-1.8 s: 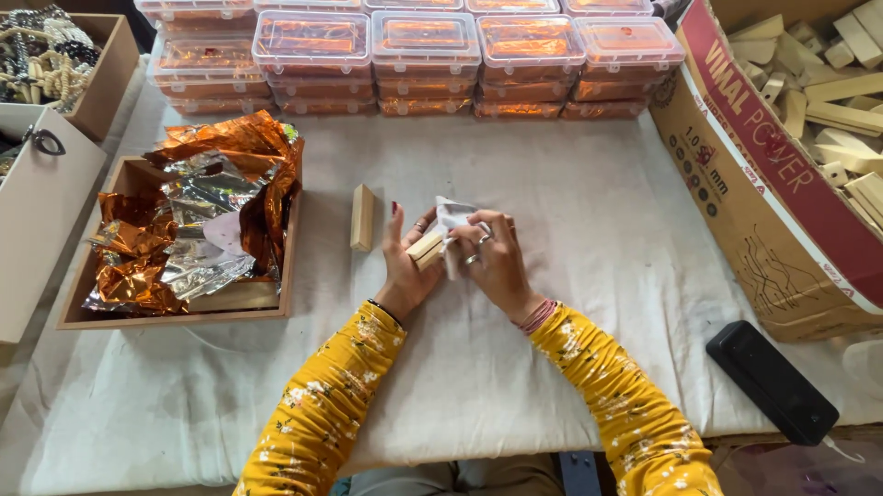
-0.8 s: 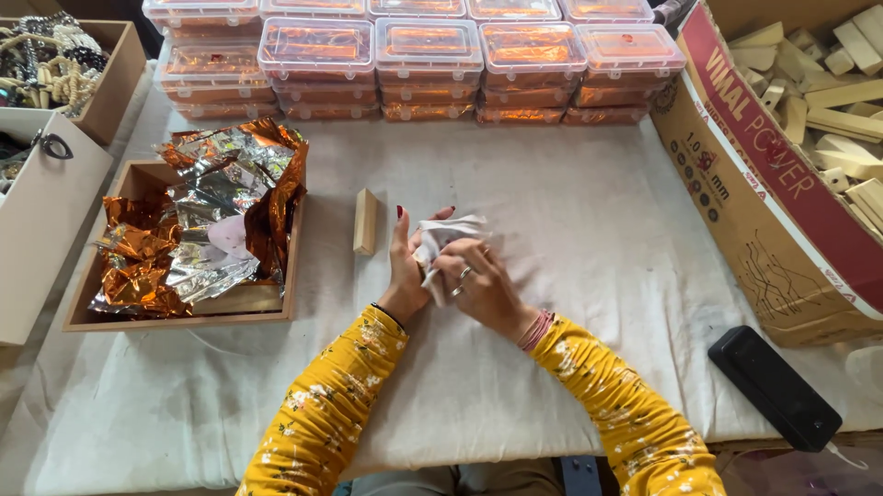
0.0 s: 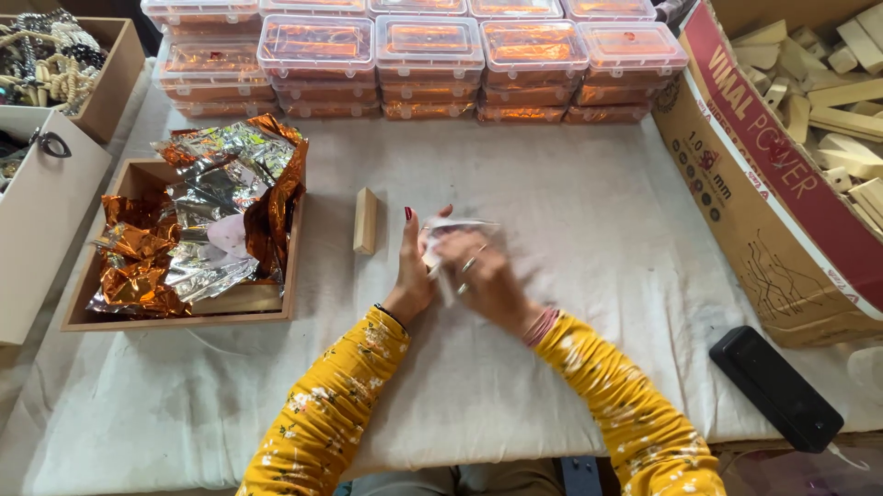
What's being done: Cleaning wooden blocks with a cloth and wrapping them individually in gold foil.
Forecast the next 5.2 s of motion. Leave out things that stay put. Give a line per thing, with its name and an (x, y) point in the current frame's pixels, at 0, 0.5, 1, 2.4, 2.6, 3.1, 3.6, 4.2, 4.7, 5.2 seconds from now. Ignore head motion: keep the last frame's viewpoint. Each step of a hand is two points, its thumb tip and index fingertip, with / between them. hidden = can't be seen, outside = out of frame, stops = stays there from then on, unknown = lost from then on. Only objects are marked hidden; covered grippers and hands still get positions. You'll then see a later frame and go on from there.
white cloth: (447, 245) (439, 244) (465, 221) (431, 260) (430, 265) (421, 274) (420, 264) (462, 209) (459, 219) (453, 220)
grooved wooden block: hidden hidden (448, 244) hidden (443, 224) (439, 227) (446, 218) (460, 256) (463, 257) (438, 219)
left hand: (405, 212)/(452, 207) (388, 211)/(449, 208) (428, 213)/(458, 213) (396, 207)/(445, 205) (404, 205)/(450, 205) (404, 205)/(446, 203) (398, 206)/(446, 200) (443, 223)/(470, 218) (463, 236)/(443, 198) (443, 226)/(427, 202)
right hand: (445, 263)/(436, 250) (440, 283)/(420, 253) (474, 232)/(473, 203) (437, 269)/(438, 246) (437, 281)/(433, 248) (423, 296)/(416, 263) (434, 284)/(430, 250) (477, 225)/(475, 198) (482, 226)/(473, 211) (455, 261)/(456, 209)

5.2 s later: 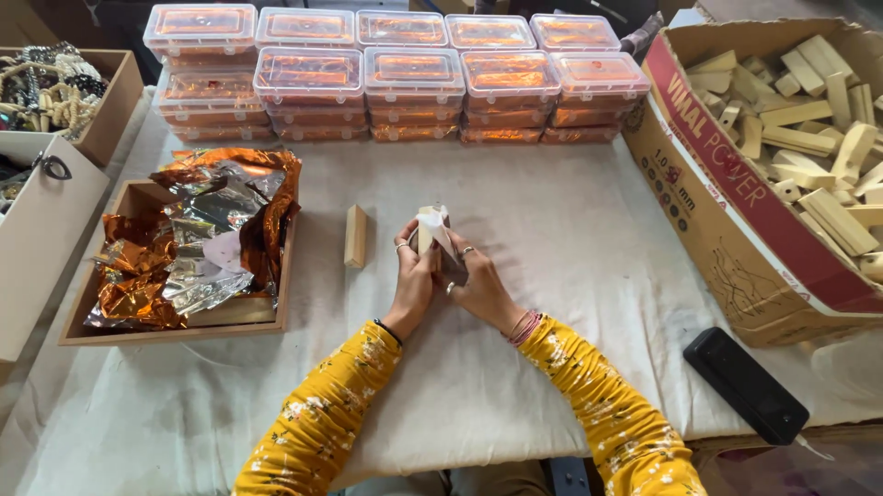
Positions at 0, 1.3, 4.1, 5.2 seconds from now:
white cloth: (441, 237) (448, 230) (459, 256) (420, 241)
grooved wooden block: (428, 237) (470, 238) (524, 233) (524, 233)
grooved wooden block: (356, 236) hidden (437, 278) hidden
left hand: (432, 243)/(417, 221) (434, 240)/(410, 190) (439, 237)/(455, 225) (376, 214)/(445, 220)
right hand: (445, 277)/(445, 227) (476, 240)/(463, 225) unknown

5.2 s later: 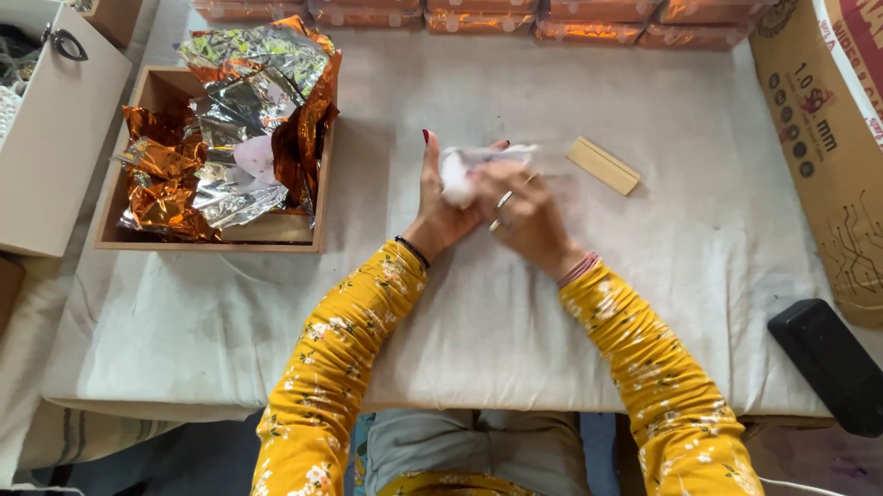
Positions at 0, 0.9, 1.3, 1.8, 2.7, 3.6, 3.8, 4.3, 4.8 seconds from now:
white cloth: (472, 169) (456, 198) (459, 204) (466, 200) (444, 209) (468, 200) (473, 197) (471, 189) (491, 172)
grooved wooden block: hidden (500, 159) (500, 163) (499, 161) (497, 160) hidden hidden hidden (469, 195)
left hand: (422, 132)/(504, 145) (419, 138)/(499, 152) (434, 138)/(506, 155) (442, 140)/(505, 161) (442, 131)/(501, 150) (445, 139)/(504, 159) (445, 140)/(502, 159) (433, 141)/(496, 153) (461, 150)/(500, 153)
right hand: (487, 199)/(473, 176) (488, 205)/(473, 189) (480, 207)/(472, 193) (487, 205)/(477, 190) (465, 210)/(458, 197) (487, 204)/(478, 187) (494, 201)/(487, 182) (489, 204)/(485, 170) (501, 192)/(508, 148)

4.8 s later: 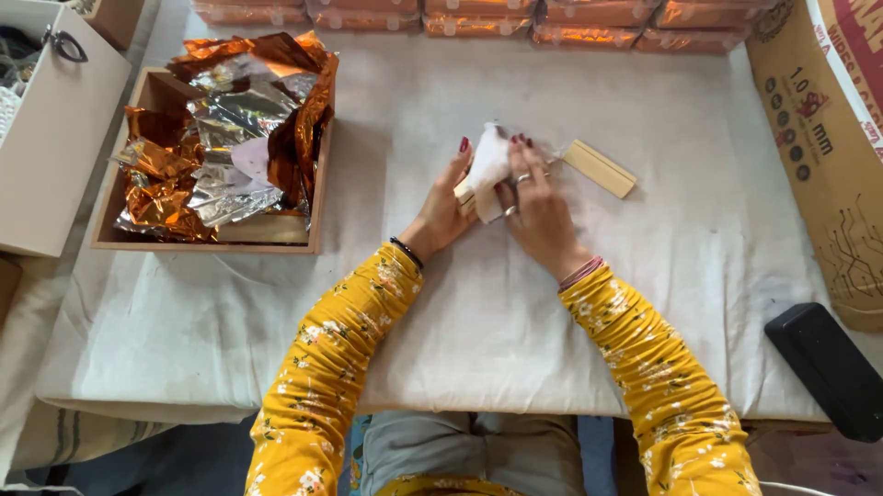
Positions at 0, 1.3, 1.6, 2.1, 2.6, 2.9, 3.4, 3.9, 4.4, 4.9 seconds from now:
white cloth: (490, 168) (505, 139) (518, 142) (550, 148) (532, 173) (531, 167) (523, 173) (526, 184) (518, 186) (505, 194)
grooved wooden block: (468, 192) (487, 186) (533, 201) (522, 167) (523, 175) (520, 170) (518, 174) (517, 161) (517, 146) (499, 144)
left hand: (460, 147)/(498, 150) (491, 162)/(506, 144) (539, 241)/(517, 137) (542, 214)/(496, 130) (534, 216)/(492, 131) (535, 216)/(493, 130) (534, 221)/(490, 128) (535, 233)/(513, 138) (526, 226)/(506, 135) (518, 215)/(493, 129)
right hand: (499, 187)/(507, 144) (504, 187)/(516, 139) (550, 155)/(530, 157) (567, 156)/(540, 149) (538, 155)/(531, 155) (538, 156)/(530, 156) (536, 160)/(530, 154) (533, 161)/(517, 153) (534, 158)/(512, 163) (521, 164)/(505, 173)

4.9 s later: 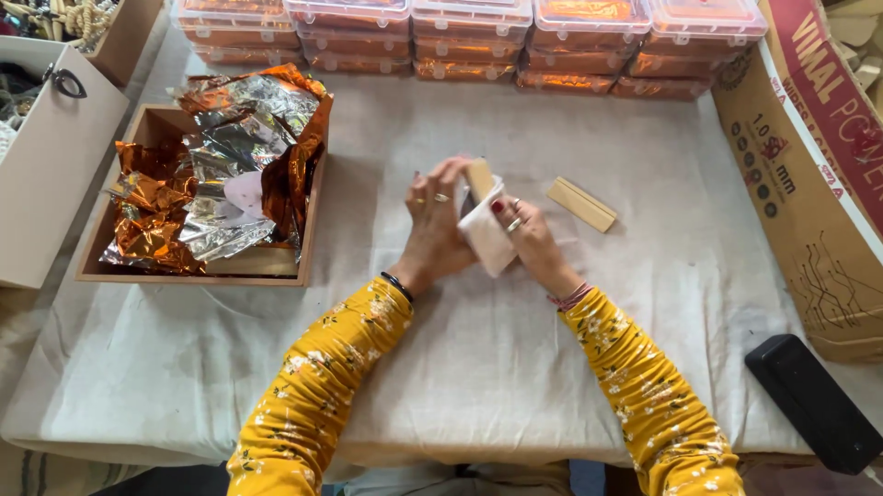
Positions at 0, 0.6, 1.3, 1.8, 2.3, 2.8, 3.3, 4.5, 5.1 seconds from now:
white cloth: (487, 230) (479, 231) (496, 223) (476, 237) (483, 240) (484, 236) (477, 247) (487, 239) (505, 217)
grooved wooden block: (480, 183) (477, 180) (505, 264) (467, 193) (488, 189) (483, 189) (478, 189) hidden (503, 255)
left hand: (499, 251)/(474, 170) (490, 227)/(455, 158) (502, 284)/(501, 205) (489, 238)/(452, 159) (498, 253)/(486, 185) (499, 261)/(497, 194) (491, 237)/(464, 159) (502, 278)/(495, 188) (511, 286)/(503, 196)
right hand: (502, 202)/(487, 210) (491, 209)/(478, 210) (519, 193)/(491, 207) (484, 217)/(474, 213) (502, 205)/(479, 206) (506, 202)/(480, 209) (491, 214)/(474, 215) (503, 207)/(484, 213) (514, 205)/(492, 204)

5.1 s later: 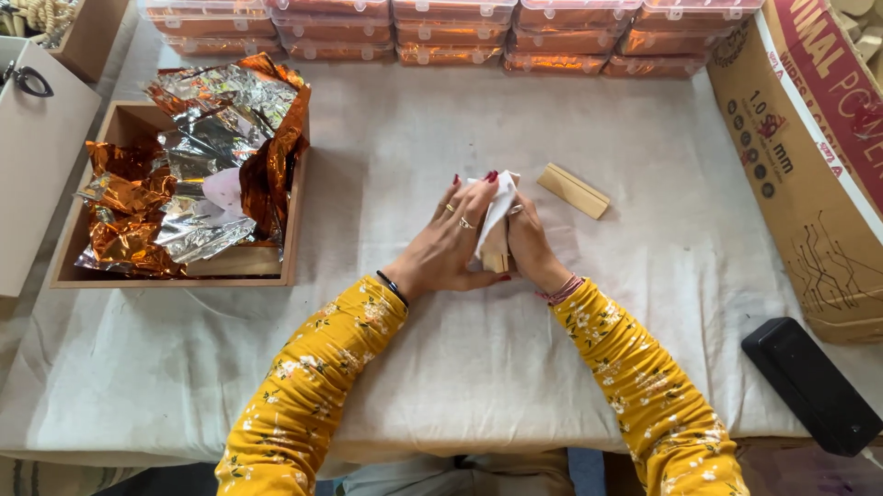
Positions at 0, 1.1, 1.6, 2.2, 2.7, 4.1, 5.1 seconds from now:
white cloth: (497, 207) (500, 206) (493, 214) (495, 213) (477, 231) (621, 199) (668, 176)
grooved wooden block: (495, 245) (504, 252) hidden hidden (455, 180) (492, 217) (492, 217)
left hand: (504, 277)/(493, 186) (501, 272)/(498, 195) (496, 258)/(477, 175) (500, 269)/(485, 171) (475, 213)/(429, 143) (432, 193)/(443, 153) (416, 191)/(407, 128)
right hand: (506, 194)/(484, 194) (522, 177)/(486, 178) (517, 180)/(487, 181) (519, 180)/(488, 180) (492, 196)/(474, 210) (643, 175)/(661, 163) unknown

